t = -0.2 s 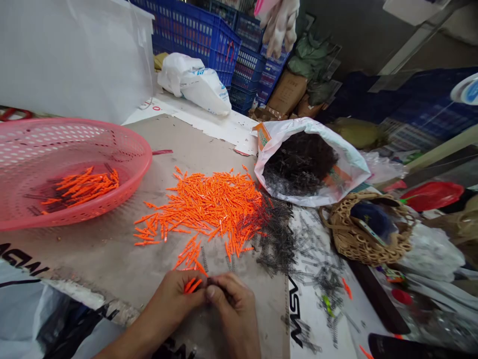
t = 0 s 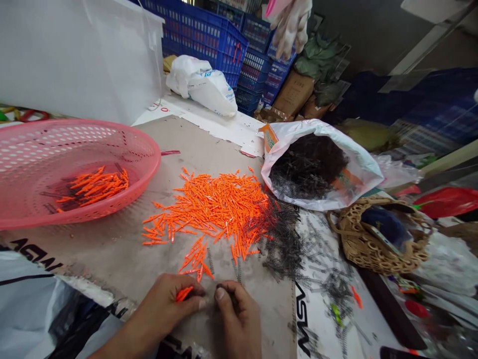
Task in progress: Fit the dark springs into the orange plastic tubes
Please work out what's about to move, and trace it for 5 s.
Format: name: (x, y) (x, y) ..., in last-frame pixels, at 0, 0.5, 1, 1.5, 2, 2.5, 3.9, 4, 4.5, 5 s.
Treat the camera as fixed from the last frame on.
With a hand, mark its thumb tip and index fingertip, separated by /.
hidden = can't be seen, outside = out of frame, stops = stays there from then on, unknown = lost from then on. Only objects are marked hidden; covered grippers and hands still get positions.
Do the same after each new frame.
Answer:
bunch of orange tubes with springs: (184, 293) (189, 277) (193, 261) (180, 287) (180, 280) (180, 286) (159, 286) (165, 284) (174, 268) (177, 273)
orange plastic tube: hidden hidden (213, 266) (199, 284) (207, 289) (210, 288) hidden hidden hidden hidden
orange plastic tube: hidden hidden hidden hidden hidden hidden (196, 279) (196, 279) (196, 279) (206, 276)
left hand: (206, 298)/(206, 303) (197, 271)/(204, 277) (213, 270)/(216, 271) (203, 287)/(204, 291) (212, 287)/(206, 300) (214, 291)/(208, 305) (186, 254)/(189, 281) (189, 256)/(189, 284) (192, 266)/(188, 283) (205, 271)/(206, 283)
right hand: (219, 290)/(213, 295) (223, 284)/(216, 281) (218, 296)/(216, 291) (214, 300)/(209, 306) (216, 306)/(208, 311) (216, 305)/(209, 305) (226, 277)/(219, 283) (224, 283)/(219, 288) (223, 291)/(217, 286) (225, 296)/(217, 294)

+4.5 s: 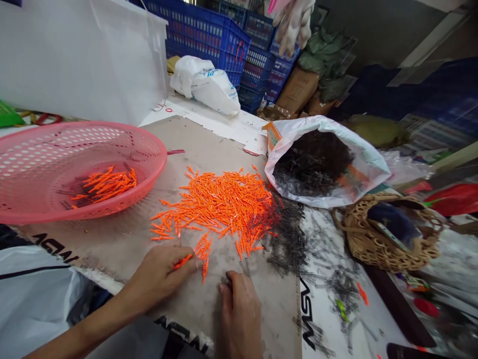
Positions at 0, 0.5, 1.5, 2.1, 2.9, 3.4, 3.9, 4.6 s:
bunch of orange tubes with springs: (182, 261) (185, 266) (192, 277) (194, 279) (191, 285) (161, 255) (181, 262) (192, 270)
orange plastic tube: (205, 271) (213, 270) (218, 283) (219, 283) (211, 293) hidden hidden hidden
orange plastic tube: hidden hidden hidden hidden hidden (189, 268) (204, 265) (215, 275)
left hand: (199, 260)/(196, 276) (212, 265)/(213, 276) (221, 283)/(219, 293) (220, 285)/(219, 299) (212, 281)/(207, 295) (187, 258)/(180, 268) (202, 267)/(201, 272) (215, 279)/(211, 283)
right hand: (229, 285)/(224, 280) (231, 289)/(224, 287) (223, 298)/(217, 301) (225, 300)/(218, 298) (221, 295)/(211, 303) (252, 274)/(248, 274) (244, 285)/(242, 280) (248, 283)/(244, 274)

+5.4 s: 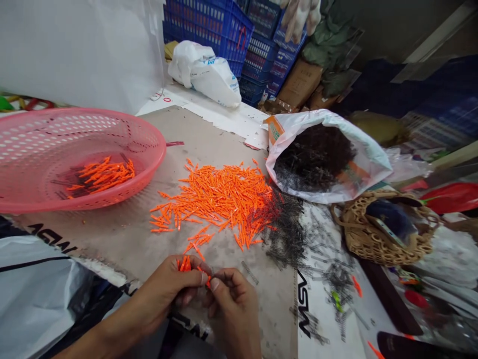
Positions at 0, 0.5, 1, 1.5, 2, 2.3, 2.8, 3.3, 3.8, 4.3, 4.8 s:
bunch of orange tubes with springs: (185, 264) (188, 264) (188, 267) (188, 266) (153, 238) (175, 250) (176, 253) (180, 274) (184, 268) (187, 270) (188, 273)
orange plastic tube: hidden hidden hidden hidden hidden hidden (194, 271) (208, 288) (211, 273) stops
left hand: (210, 275)/(208, 282) (216, 267)/(207, 283) (216, 269)/(208, 283) (215, 271)/(209, 285) (178, 236)/(170, 250) (188, 249)/(189, 250) (195, 266)/(189, 277) (209, 288)/(212, 286) (211, 266)/(209, 280) (211, 269)/(212, 281) (212, 270)/(212, 284)
right hand: (213, 278)/(210, 284) (221, 286)/(216, 294) (221, 289)/(217, 299) (216, 285)/(207, 294) (246, 274)/(242, 277) (227, 281)/(223, 275) (223, 276)/(218, 274) (221, 274)/(219, 272) (219, 282)/(212, 284) (221, 286)/(212, 286) (221, 289)/(213, 283)

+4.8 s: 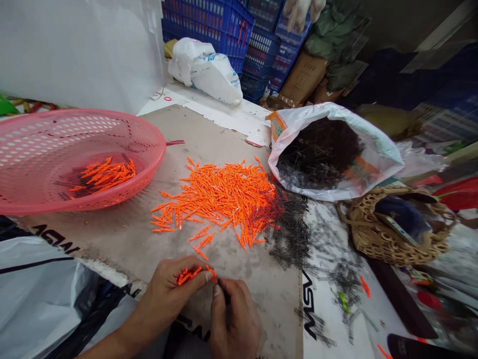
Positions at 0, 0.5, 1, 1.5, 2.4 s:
bunch of orange tubes with springs: (187, 274) (186, 272) (163, 250) hidden hidden
left hand: (212, 272)/(212, 286) (211, 271)/(212, 285) (186, 245)/(187, 251) unknown
right hand: (222, 290)/(214, 285) (219, 287)/(212, 284) (241, 269)/(237, 265) (248, 245)/(243, 246) (239, 256)/(232, 239)

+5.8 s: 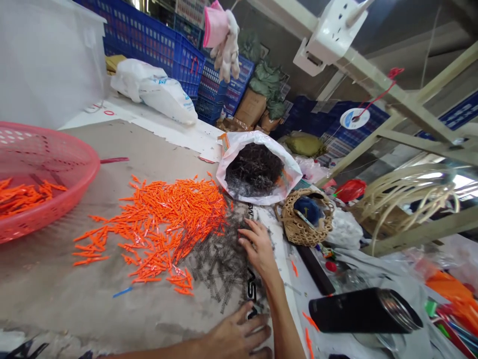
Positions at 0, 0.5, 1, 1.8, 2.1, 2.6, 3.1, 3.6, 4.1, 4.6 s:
orange plastic tube: hidden hidden hidden (153, 321) (155, 310) (155, 308) (150, 316) (147, 311) (155, 309) (156, 311)
left hand: outside/(268, 354) (133, 311)/(147, 298) (143, 283)/(151, 285) (155, 306)/(157, 321) (156, 313)/(158, 319) (156, 306)/(155, 318) (153, 298)/(155, 323) (154, 307)/(152, 311) (159, 310)/(158, 319) (158, 312)/(155, 324)
right hand: (245, 240)/(240, 236) (228, 307)/(226, 312) (188, 328)/(192, 318) (170, 317)/(166, 318) (165, 314)/(162, 321) (166, 311)/(160, 320) (164, 312)/(159, 320) (161, 325)/(154, 334) (161, 324)/(153, 334) (163, 322)/(152, 332)

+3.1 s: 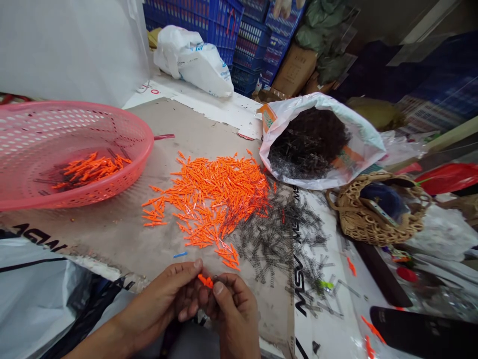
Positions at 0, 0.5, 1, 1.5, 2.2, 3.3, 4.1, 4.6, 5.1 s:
orange plastic tube: (205, 281) (203, 278) (210, 277) (210, 278) (201, 255) (212, 262) (203, 266) (200, 271) (201, 270)
left hand: (207, 266)/(210, 289) (209, 276)/(208, 279) (214, 280)/(213, 287) (213, 280)/(211, 290) (217, 259)/(218, 263) (228, 270)/(222, 285) (223, 276)/(218, 287) stops
right hand: (217, 281)/(212, 286) (215, 292)/(210, 297) (216, 291)/(209, 297) (217, 289)/(207, 295) (278, 276)/(274, 278) (238, 296)/(234, 299) (228, 295)/(222, 306) stops

